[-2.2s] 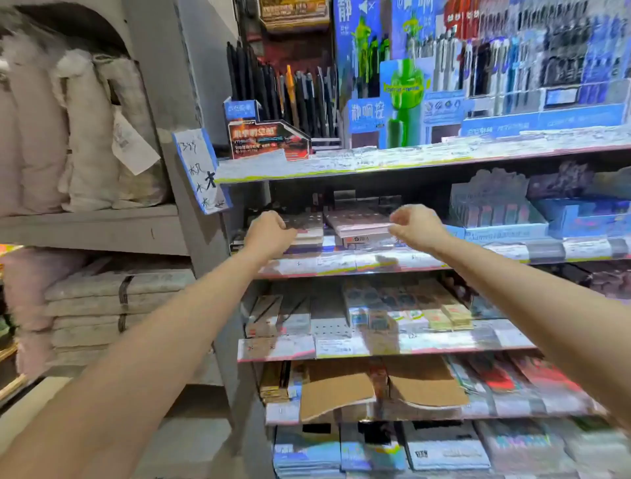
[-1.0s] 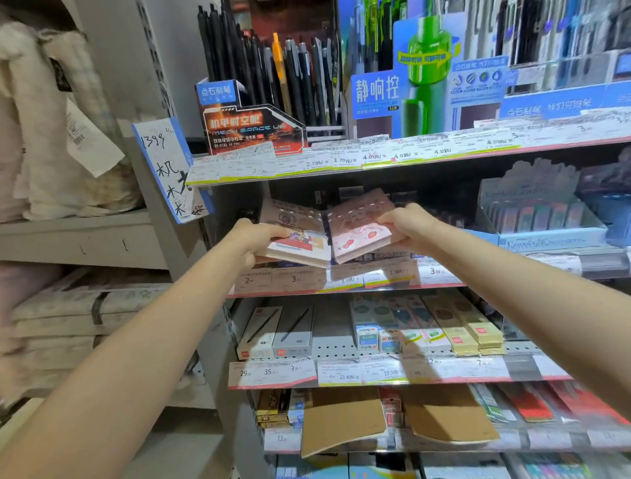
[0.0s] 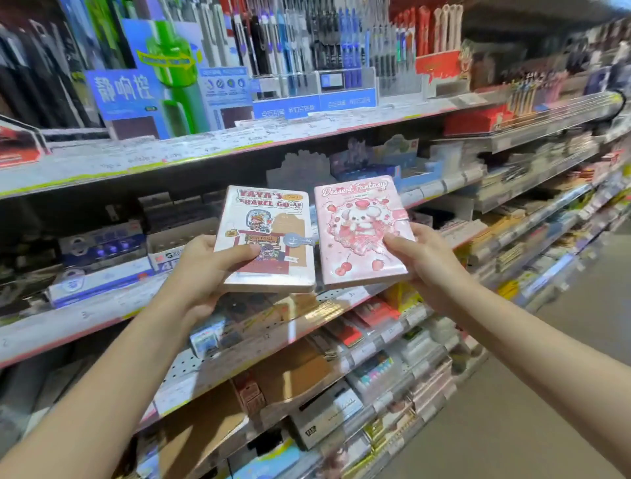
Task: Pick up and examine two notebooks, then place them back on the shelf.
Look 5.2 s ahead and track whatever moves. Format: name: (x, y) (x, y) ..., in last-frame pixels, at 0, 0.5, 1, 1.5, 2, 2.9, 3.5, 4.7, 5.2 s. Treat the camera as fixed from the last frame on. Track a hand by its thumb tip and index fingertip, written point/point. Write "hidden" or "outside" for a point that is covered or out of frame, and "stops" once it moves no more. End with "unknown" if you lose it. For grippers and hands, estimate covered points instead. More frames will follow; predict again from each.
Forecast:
white Yaya's Travel cartoon notebook: (268, 238) (437, 195) (513, 173) (543, 148) (601, 137) (609, 131) (619, 125) (606, 135) (614, 127)
pink cartoon puppy notebook: (362, 230) (549, 195) (609, 181) (620, 153) outside outside outside (615, 114) outside
left hand: (261, 249)/(255, 245) (434, 206)/(433, 200) (511, 178)/(512, 176) (542, 149)/(538, 149) (602, 137)/(593, 139) (614, 129)/(598, 131) outside/(601, 131) (611, 136)/(597, 135) outside/(594, 135)
right hand: (379, 240)/(371, 231) (548, 207)/(546, 188) (609, 193)/(612, 180) (629, 160)/outside outside outside (622, 125)/(616, 124) (581, 124)/(572, 124) (583, 139)/(568, 132)

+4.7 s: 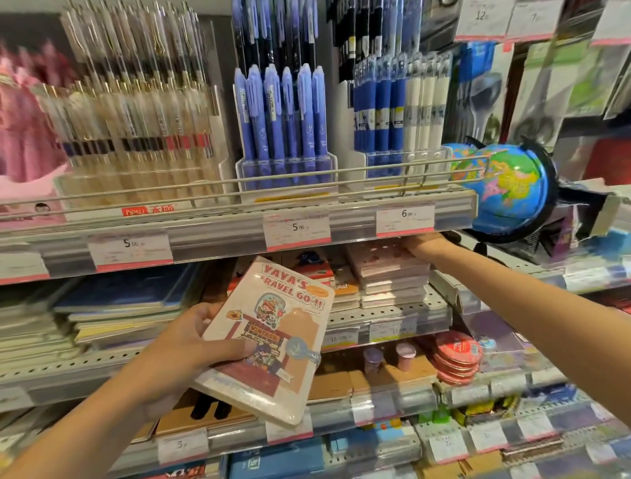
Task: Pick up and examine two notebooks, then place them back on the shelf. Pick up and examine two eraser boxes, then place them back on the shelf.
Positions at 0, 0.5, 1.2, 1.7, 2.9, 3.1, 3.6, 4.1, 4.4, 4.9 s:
white Yaya's Travel cartoon notebook: (268, 338) (234, 334) (232, 319) (301, 289) (327, 271) (327, 273) hidden hidden hidden hidden
pink cartoon puppy notebook: (383, 257) (405, 252) stops
orange and cream box with blue cartoon: (315, 269) (309, 275) (314, 258) (340, 248) (347, 247) (346, 253) (319, 272) (320, 283) (321, 285) (327, 283)
orange and cream box with blue cartoon: hidden hidden hidden hidden (242, 280) (242, 280) (242, 280) (242, 280) (242, 280) (254, 282)
left hand: (257, 355)/(251, 322) (232, 376)/(225, 320) (230, 324)/(216, 311) (299, 284)/(274, 280) (330, 290)/(298, 287) (328, 286)/(304, 282) (318, 272)/(315, 275) (315, 292)/(307, 286) (288, 285)/(280, 290) (257, 308)/(254, 271)
right hand: (397, 233)/(394, 224) (318, 296)/(311, 255) (333, 262)/(333, 249) (365, 258)/(361, 241) (367, 252)/(367, 241) (367, 260)/(363, 240) (351, 303)/(336, 272) (338, 285)/(334, 278) (342, 291)/(333, 283) (346, 290)/(338, 281)

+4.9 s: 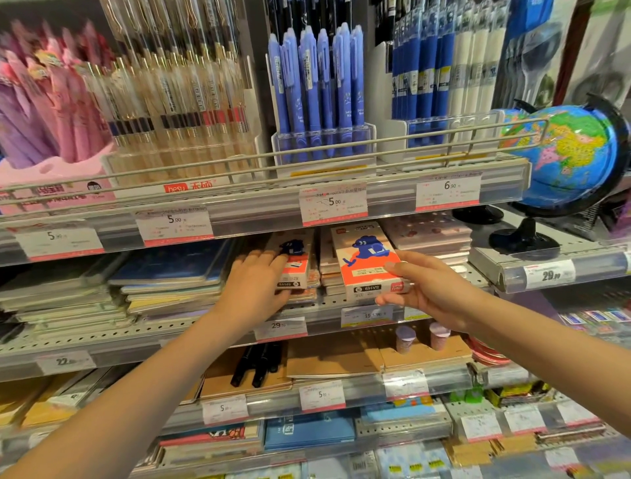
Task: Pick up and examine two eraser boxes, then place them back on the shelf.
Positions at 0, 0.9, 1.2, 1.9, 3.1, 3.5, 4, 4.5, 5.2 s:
orange and cream box with blue cartoon: (367, 257) (369, 258) (366, 260) (231, 307) outside outside hidden outside outside
orange and cream box with blue cartoon: (291, 257) (284, 268) (280, 276) (96, 354) hidden hidden hidden hidden outside
left hand: (291, 284)/(288, 248) (270, 271)/(256, 278) (270, 281)/(267, 285) (92, 377)/(113, 354) unknown
right hand: (383, 266)/(373, 258) (386, 265)/(374, 257) (384, 266)/(372, 257) (256, 320)/(243, 318) outside outside unknown

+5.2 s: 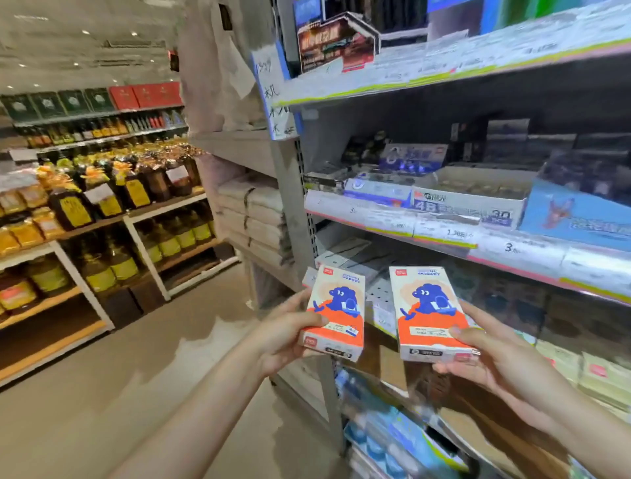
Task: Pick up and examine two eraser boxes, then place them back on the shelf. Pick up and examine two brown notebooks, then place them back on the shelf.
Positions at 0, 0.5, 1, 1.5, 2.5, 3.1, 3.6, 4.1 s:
orange and cream box with blue cartoon: (432, 312) (446, 292) (440, 294) (440, 287) (394, 271) (397, 272) (400, 268) (400, 268)
orange and cream box with blue cartoon: (336, 311) (379, 274) (392, 276) (391, 269) hidden (383, 296) stops
left hand: (327, 323)/(328, 295) (370, 276)/(372, 261) (386, 271)/(386, 256) (378, 297)/(380, 281) (370, 290)/(388, 267) (376, 287)/(390, 267) (357, 297)/(368, 288) (358, 344)/(343, 346)
right hand: (445, 331)/(436, 297) (442, 299)/(446, 277) (432, 302)/(443, 277) (432, 289)/(445, 265) (388, 272)/(399, 270) (387, 288)/(407, 267) (407, 305)/(417, 292) (488, 429)/(488, 438)

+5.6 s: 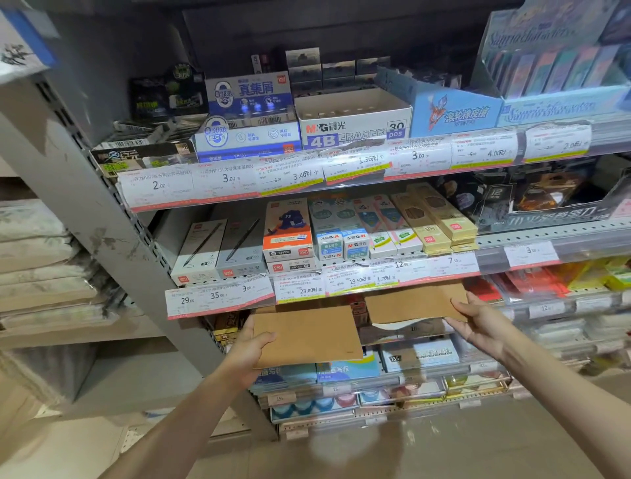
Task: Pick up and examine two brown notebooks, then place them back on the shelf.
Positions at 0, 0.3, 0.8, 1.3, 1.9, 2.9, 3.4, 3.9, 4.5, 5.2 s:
brown kraft notebook: (306, 336) (320, 343) (369, 342) (476, 387) outside outside outside outside outside outside
brown kraft notebook: (416, 303) (389, 318) (380, 338) (509, 394) outside outside outside outside outside outside
left hand: (277, 335)/(268, 313) (310, 334)/(290, 306) (345, 345)/(322, 312) (452, 408)/(450, 369) outside outside outside outside outside outside
right hand: (451, 304)/(446, 293) (426, 322)/(420, 307) (418, 363)/(408, 342) (541, 413)/(523, 411) outside outside outside outside outside outside

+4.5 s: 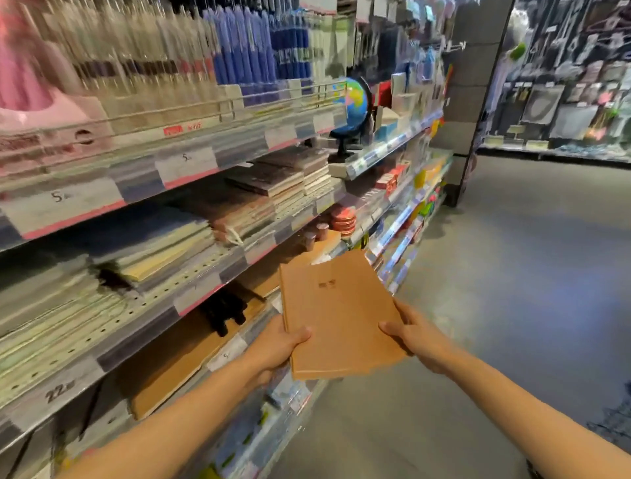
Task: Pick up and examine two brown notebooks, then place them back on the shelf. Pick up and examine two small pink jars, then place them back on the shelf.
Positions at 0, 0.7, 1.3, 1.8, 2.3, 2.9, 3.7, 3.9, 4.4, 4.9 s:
brown kraft notebook: (331, 320) (305, 275) (285, 273) (281, 275) (296, 258) hidden hidden hidden hidden hidden
brown kraft notebook: (340, 313) (314, 259) (292, 258) (288, 260) (305, 243) (294, 253) (294, 253) (294, 253) (294, 253) hidden
small pink jar: (308, 240) (308, 240) (308, 240) (308, 240) (307, 240) (307, 240) (301, 249) (292, 266) (246, 381) outside
small pink jar: (321, 231) (321, 231) (321, 231) (321, 231) (321, 231) (321, 229) (315, 235) (301, 252) (253, 340) outside
left hand: (314, 327)/(315, 320) (291, 281)/(286, 281) (295, 283)/(257, 274) (278, 280)/(256, 279) (291, 258)/(276, 262) (320, 236)/(314, 246) (317, 244)/(306, 242) (307, 263)/(294, 254) (270, 363)/(249, 374) outside
right hand: (378, 320)/(373, 300) (327, 260)/(317, 253) (299, 269)/(297, 251) (296, 268)/(296, 261) (303, 242)/(298, 241) (325, 230)/(326, 228) (320, 237)/(314, 233) (308, 254)/(297, 248) (269, 346)/(251, 339) outside

